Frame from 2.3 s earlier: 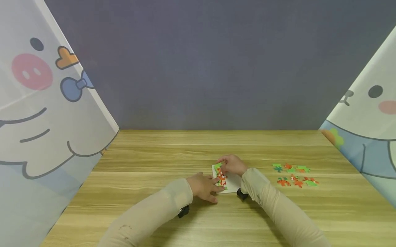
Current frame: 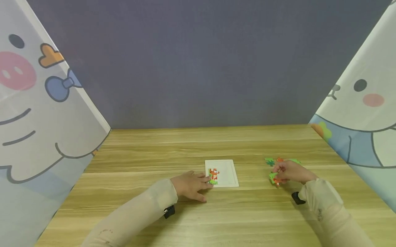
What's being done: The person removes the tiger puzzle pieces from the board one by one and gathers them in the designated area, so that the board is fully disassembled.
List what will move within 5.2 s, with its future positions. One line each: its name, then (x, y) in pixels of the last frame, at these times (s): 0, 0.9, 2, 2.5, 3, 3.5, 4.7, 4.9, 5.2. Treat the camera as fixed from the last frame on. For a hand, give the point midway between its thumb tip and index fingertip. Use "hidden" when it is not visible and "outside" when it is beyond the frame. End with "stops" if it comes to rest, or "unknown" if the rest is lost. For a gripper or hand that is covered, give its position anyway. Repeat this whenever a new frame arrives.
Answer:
green and orange puzzle piece: (274, 179) (281, 187) stops
right hand: (279, 180) (287, 187) (286, 187) (275, 181) (241, 170) (218, 172) (215, 175) stops

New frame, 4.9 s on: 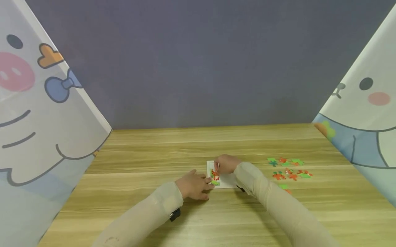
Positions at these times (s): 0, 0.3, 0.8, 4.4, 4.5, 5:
orange and white puzzle piece: (215, 173) (215, 173) (230, 174) hidden hidden hidden
right hand: (218, 175) (216, 174) (230, 175) unknown

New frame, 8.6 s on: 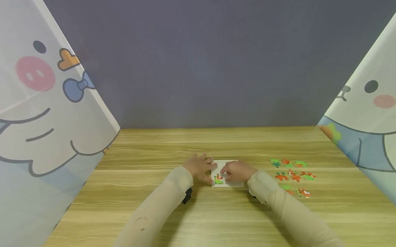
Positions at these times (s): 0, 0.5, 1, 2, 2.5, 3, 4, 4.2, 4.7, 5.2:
green-edged corner puzzle piece: (218, 180) (218, 180) (218, 180) (218, 181) (218, 181) (221, 187) (219, 192) (219, 190) (230, 184) hidden
right hand: (224, 180) (224, 185) (221, 183) (218, 181) (219, 181) (219, 184) (220, 192) (220, 189) (230, 183) unknown

